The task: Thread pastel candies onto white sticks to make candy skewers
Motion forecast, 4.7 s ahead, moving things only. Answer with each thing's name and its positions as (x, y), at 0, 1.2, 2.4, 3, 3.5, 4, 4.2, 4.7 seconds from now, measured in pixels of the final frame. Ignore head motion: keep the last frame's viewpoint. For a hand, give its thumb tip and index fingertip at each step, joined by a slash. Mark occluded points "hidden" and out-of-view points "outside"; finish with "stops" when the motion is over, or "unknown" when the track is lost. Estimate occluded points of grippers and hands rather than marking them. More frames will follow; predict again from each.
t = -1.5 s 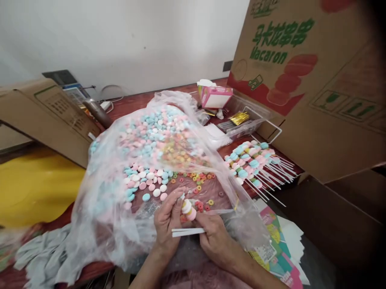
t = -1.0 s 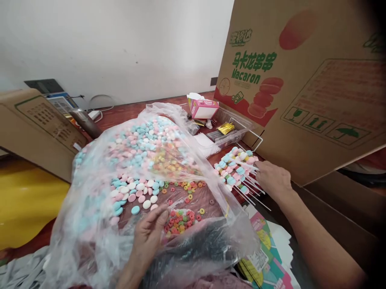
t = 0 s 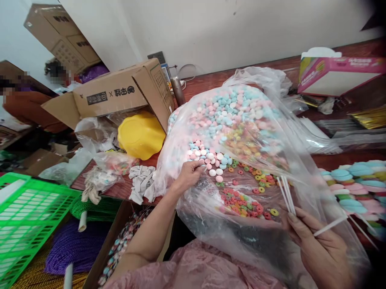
bunch of white sticks: hidden (281, 202) (256, 222) (249, 209) (259, 214) (326, 217) (313, 219) (353, 228)
white stick with pastel candies: hidden (267, 197) (244, 204) (243, 204) (255, 206) (306, 204) (300, 210) (335, 222)
blue candy: hidden hidden (229, 185) (240, 190) (250, 195) (306, 207) (301, 213) (335, 226)
pink candy: hidden hidden hidden (239, 184) (271, 193) (304, 202) (300, 208) (336, 219)
left hand: (205, 168)/(208, 171) (208, 171)/(209, 169) (232, 190)/(229, 180) (235, 192)/(245, 189) (249, 200)/(252, 193) (265, 197)/(271, 199) (264, 202)/(262, 208) (280, 215)/(278, 214)

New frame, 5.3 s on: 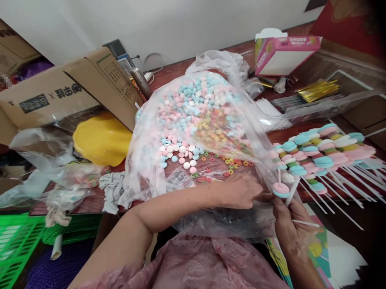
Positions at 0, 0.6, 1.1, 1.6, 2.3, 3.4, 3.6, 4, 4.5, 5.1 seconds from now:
bunch of white sticks: (292, 193) (271, 194) (266, 198) (257, 205) (240, 213) (244, 209) (243, 210) (238, 220) (216, 222) (214, 215)
white stick with pastel candies: (280, 190) (262, 190) (256, 190) (247, 191) (226, 197) (231, 189) (231, 187) (223, 191) (207, 192) (207, 191)
blue candy: (280, 193) (263, 193) (256, 194) (248, 194) (230, 199) (233, 191) (233, 190) (225, 194) (209, 195) (209, 193)
pink candy: (280, 188) (262, 188) (255, 188) (247, 189) (228, 194) (231, 188) (231, 187) (223, 191) (207, 191) (207, 190)
yellow candy ring: hidden hidden hidden (228, 169) (210, 186) (227, 185) (227, 184) (218, 188) (202, 189) (202, 189)
white candy: hidden hidden hidden hidden hidden hidden hidden (188, 171) (183, 178) (185, 176)
left hand: (249, 198)/(251, 201) (222, 176)/(223, 180) (225, 173)/(229, 179) (231, 172)/(232, 171) (210, 189)/(215, 182) (186, 167)/(186, 169) (186, 167)/(189, 164) (193, 174)/(192, 166) (186, 181)/(186, 173) (185, 181)/(189, 175)
right hand: (275, 197)/(269, 196) (262, 201)/(259, 195) (257, 200)/(253, 195) (251, 202)/(246, 197) (238, 208)/(230, 202) (237, 200)/(232, 194) (237, 198)/(232, 192) (231, 203)/(223, 193) (219, 201)/(208, 195) (219, 201)/(207, 192)

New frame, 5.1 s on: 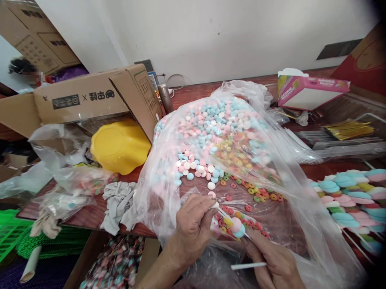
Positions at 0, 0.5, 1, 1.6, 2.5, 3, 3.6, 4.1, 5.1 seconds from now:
bunch of white sticks: (249, 266) (252, 260) (238, 225) (258, 258) (278, 241) (283, 243) (253, 237) (245, 248) (277, 214)
white stick with pastel candies: (235, 226) (229, 221) (221, 216) (236, 228) (265, 211) (265, 213) (240, 213) (235, 220) (264, 211)
blue candy: (239, 230) (232, 224) (225, 221) (239, 232) (272, 219) (272, 220) (247, 220) (239, 225) (271, 221)
pink candy: (235, 225) (228, 219) (222, 215) (235, 228) (268, 215) (268, 215) (243, 216) (235, 220) (267, 216)
yellow candy ring: (229, 222) (221, 215) (216, 209) (232, 224) (265, 212) (264, 213) (239, 214) (231, 217) (264, 213)
white candy: (215, 205) (211, 201) (207, 197) (231, 202) (260, 207) (260, 208) (235, 208) (228, 213) (261, 207)
pink candy: hidden hidden (207, 190) (230, 196) (257, 203) (256, 203) (231, 204) (225, 209) (259, 203)
green candy ring: hidden hidden hidden hidden hidden (226, 188) (225, 197) (225, 207) (257, 198)
left hand: (213, 210)/(220, 204) (202, 213)/(215, 207) (210, 204)/(208, 191) (231, 232)/(239, 221) (223, 193)/(231, 192) (227, 191)/(233, 189) (230, 204)/(224, 194) (228, 204)/(226, 200) (213, 195)/(206, 203)
right hand: (252, 245)/(238, 229) (241, 243)/(228, 226) (228, 226)/(226, 238) (245, 240)/(242, 253) (279, 231)/(271, 230) (279, 233)/(271, 233) (256, 231)/(246, 233) (251, 239)/(236, 224) (272, 233)/(277, 248)

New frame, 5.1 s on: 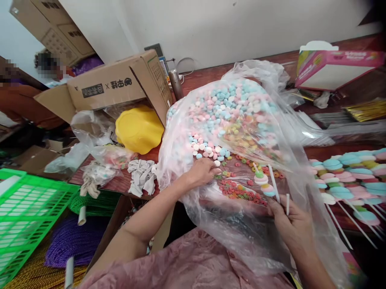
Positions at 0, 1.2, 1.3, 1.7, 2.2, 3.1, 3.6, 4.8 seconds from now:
bunch of white sticks: (275, 186) (265, 188) (267, 188) (266, 189) (262, 207) (251, 219) (251, 216) (245, 216)
white stick with pastel candies: (264, 184) (257, 185) (258, 185) (257, 185) (245, 191) (236, 194) (235, 191) (233, 190)
blue candy: (269, 192) (262, 192) (264, 193) (262, 193) (251, 199) (242, 201) (240, 198) (239, 198)
pink candy: (267, 188) (260, 190) (262, 190) (260, 189) (249, 195) (240, 198) (238, 195) (236, 195)
yellow candy ring: (264, 185) (258, 186) (259, 187) (258, 187) (245, 192) (236, 194) (236, 192) (233, 192)
white candy: (261, 181) (254, 182) (255, 182) (254, 182) (241, 188) (232, 190) (232, 187) (230, 187)
pink candy: (260, 177) (252, 179) (253, 179) (252, 179) (238, 186) (230, 188) (229, 185) (228, 185)
green candy ring: (259, 173) (250, 175) (251, 176) (250, 176) (235, 182) (225, 185) stops
pink candy: hidden hidden hidden hidden (211, 170) (215, 174) (217, 169) (224, 175)
left hand: (219, 171)/(213, 178) (202, 149)/(206, 145) (201, 147)/(203, 148) (201, 150)/(206, 150) (217, 176)/(212, 167) (219, 178)/(213, 171) (222, 171)/(215, 167) (224, 180)/(229, 172)
right hand: (269, 200)/(272, 212) (266, 203)/(261, 200) (266, 203)/(261, 200) (265, 203)/(261, 202) (254, 207)/(248, 204) (248, 209)/(240, 206) (244, 206)/(237, 201) (242, 206)/(235, 209)

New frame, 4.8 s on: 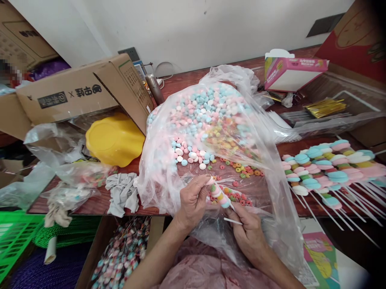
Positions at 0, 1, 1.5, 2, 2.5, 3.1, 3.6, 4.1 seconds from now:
bunch of white sticks: (233, 221) (375, 192) (325, 192) (289, 192) (262, 192) (262, 192) (252, 192) (234, 217)
white stick with pastel candies: (220, 196) (348, 165) hidden hidden hidden hidden hidden hidden
white stick with pastel candies: hidden hidden hidden hidden (246, 185) (246, 185) (239, 188) (224, 193)
left hand: (209, 187)/(213, 178) (201, 180)/(201, 173) (199, 185)/(205, 186) (182, 164)/(186, 164) (176, 152)/(177, 148) (180, 160)/(185, 160) (203, 178)/(201, 167) (207, 181)/(204, 176)
right hand: (229, 211)/(223, 215) (367, 191)/(352, 182) unknown

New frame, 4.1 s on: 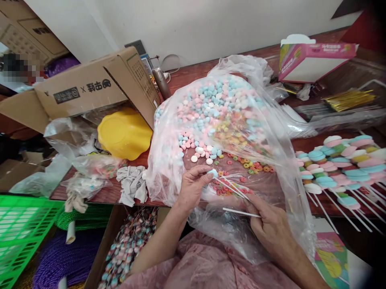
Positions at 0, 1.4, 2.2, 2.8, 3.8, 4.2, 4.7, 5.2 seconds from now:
bunch of white sticks: (241, 212) (249, 210) (274, 184) (271, 186) (252, 227) (252, 230) (255, 213) (264, 182)
white stick with pastel candies: (231, 188) (236, 183) (261, 178) (258, 179) (237, 195) (232, 193) (239, 192) (260, 186)
blue candy: (213, 173) hidden (260, 177) (257, 179) (236, 195) (231, 192) (239, 191) (262, 188)
white candy: hidden (240, 181) (257, 174) (255, 177) (234, 192) (229, 189) (237, 189) (259, 185)
orange-red candy ring: hidden hidden hidden (238, 165) (218, 182) (217, 178) (238, 181) (257, 183)
left hand: (215, 175)/(212, 171) (236, 188)/(247, 186) (225, 162)/(229, 165) (240, 169)/(239, 170) (226, 190)/(216, 179) (224, 183)/(219, 178) (236, 192)/(239, 189) (199, 160)/(202, 162)
right hand: (254, 206)/(241, 197) (249, 202)/(240, 202) (276, 198)/(270, 203) (273, 199)/(266, 201) (259, 211)/(247, 205) (250, 211)/(240, 207) (251, 209)/(241, 205) (266, 199)/(259, 196)

